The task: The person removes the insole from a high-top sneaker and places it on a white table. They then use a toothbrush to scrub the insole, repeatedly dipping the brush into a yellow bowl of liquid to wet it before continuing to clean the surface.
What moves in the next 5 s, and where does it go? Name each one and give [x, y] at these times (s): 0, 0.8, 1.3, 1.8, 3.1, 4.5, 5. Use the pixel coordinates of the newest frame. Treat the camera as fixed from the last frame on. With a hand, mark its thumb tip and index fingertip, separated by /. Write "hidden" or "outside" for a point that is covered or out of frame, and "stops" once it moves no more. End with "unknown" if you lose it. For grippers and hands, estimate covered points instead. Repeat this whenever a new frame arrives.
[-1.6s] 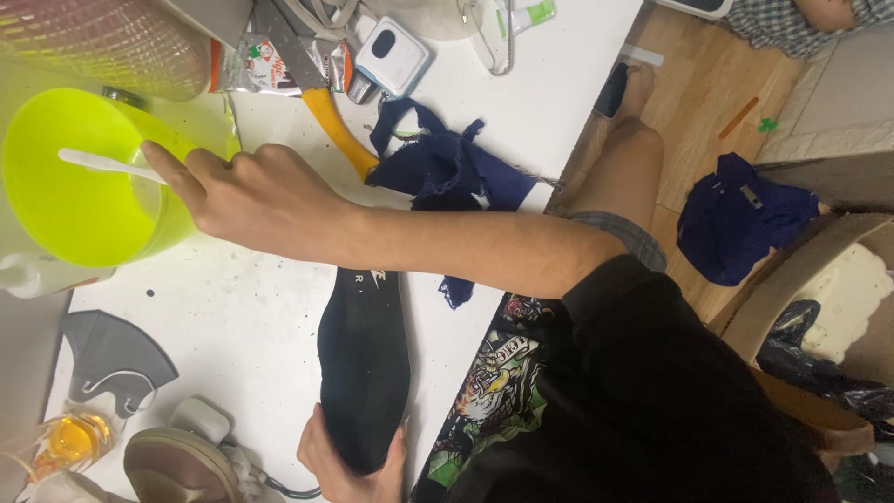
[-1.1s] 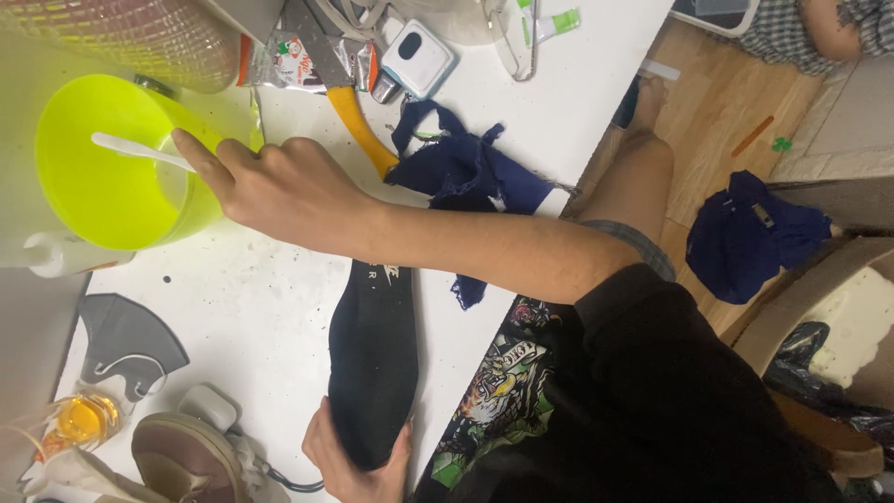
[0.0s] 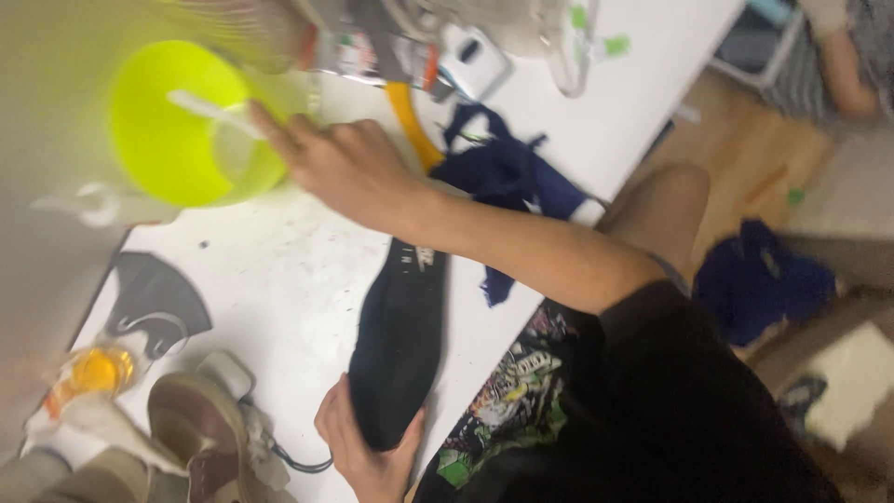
white toothbrush: [226, 116] [213, 138] [206, 151] hidden [402, 293] [333, 335] [182, 132]
left hand: [416, 406]/[344, 381] [426, 402]/[342, 383] [424, 395]/[338, 382] [398, 379]/[303, 373] [405, 378]/[321, 367] stops
right hand: [296, 162]/[251, 104] [214, 100]/[210, 109] [209, 122]/[218, 124] [274, 143]/[268, 139] [426, 271]/[430, 274] [366, 313]/[341, 316] [243, 105]/[246, 118]

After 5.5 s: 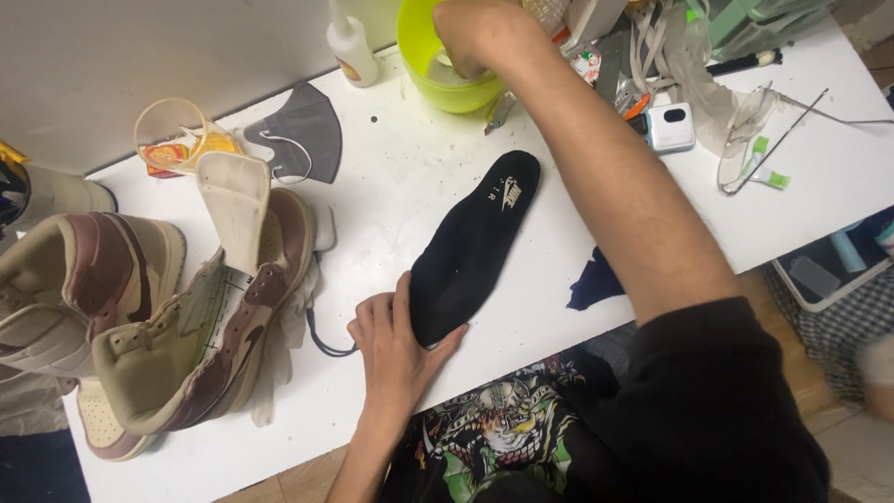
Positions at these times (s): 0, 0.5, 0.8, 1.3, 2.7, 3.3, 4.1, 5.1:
white toothbrush: [444, 57] [499, 123] [536, 167] [509, 242] [514, 257] [515, 256] [513, 256] [504, 262]
right hand: [486, 52]/[475, 60] [557, 74]/[550, 67] [563, 196]/[552, 191] [532, 272]/[527, 259] [527, 284]/[534, 269] [529, 282]/[533, 269] [529, 281]/[529, 267] [521, 289]/[525, 272]

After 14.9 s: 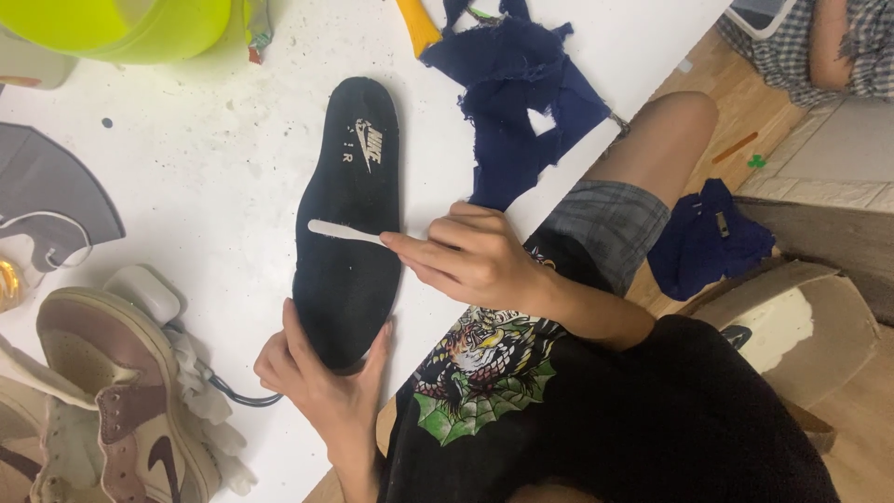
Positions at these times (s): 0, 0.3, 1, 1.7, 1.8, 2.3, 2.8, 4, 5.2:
white toothbrush: [356, 235] [355, 234] [356, 235] [357, 235] [357, 235] [357, 236] [357, 234] [355, 235] [356, 294]
right hand: [401, 240]/[387, 234] [402, 242]/[387, 233] [403, 242]/[387, 233] [401, 241]/[388, 233] [402, 242]/[387, 233] [401, 243]/[388, 235] [402, 241]/[388, 234] [403, 243]/[388, 234] [411, 270]/[386, 279]

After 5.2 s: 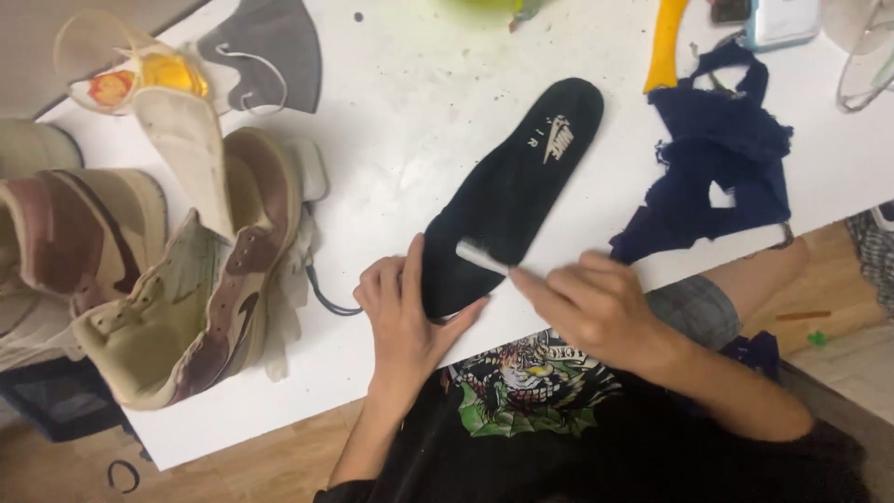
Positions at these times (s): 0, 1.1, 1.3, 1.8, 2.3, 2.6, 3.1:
white toothbrush: [492, 263] [566, 204] [547, 233] [577, 190] [567, 165] [540, 157] [571, 95]
right hand: [550, 268]/[528, 264] [604, 260]/[579, 244] [596, 257]/[581, 245] [605, 244]/[581, 241] [590, 215]/[589, 230] [561, 210]/[574, 228] [582, 124]/[591, 125]

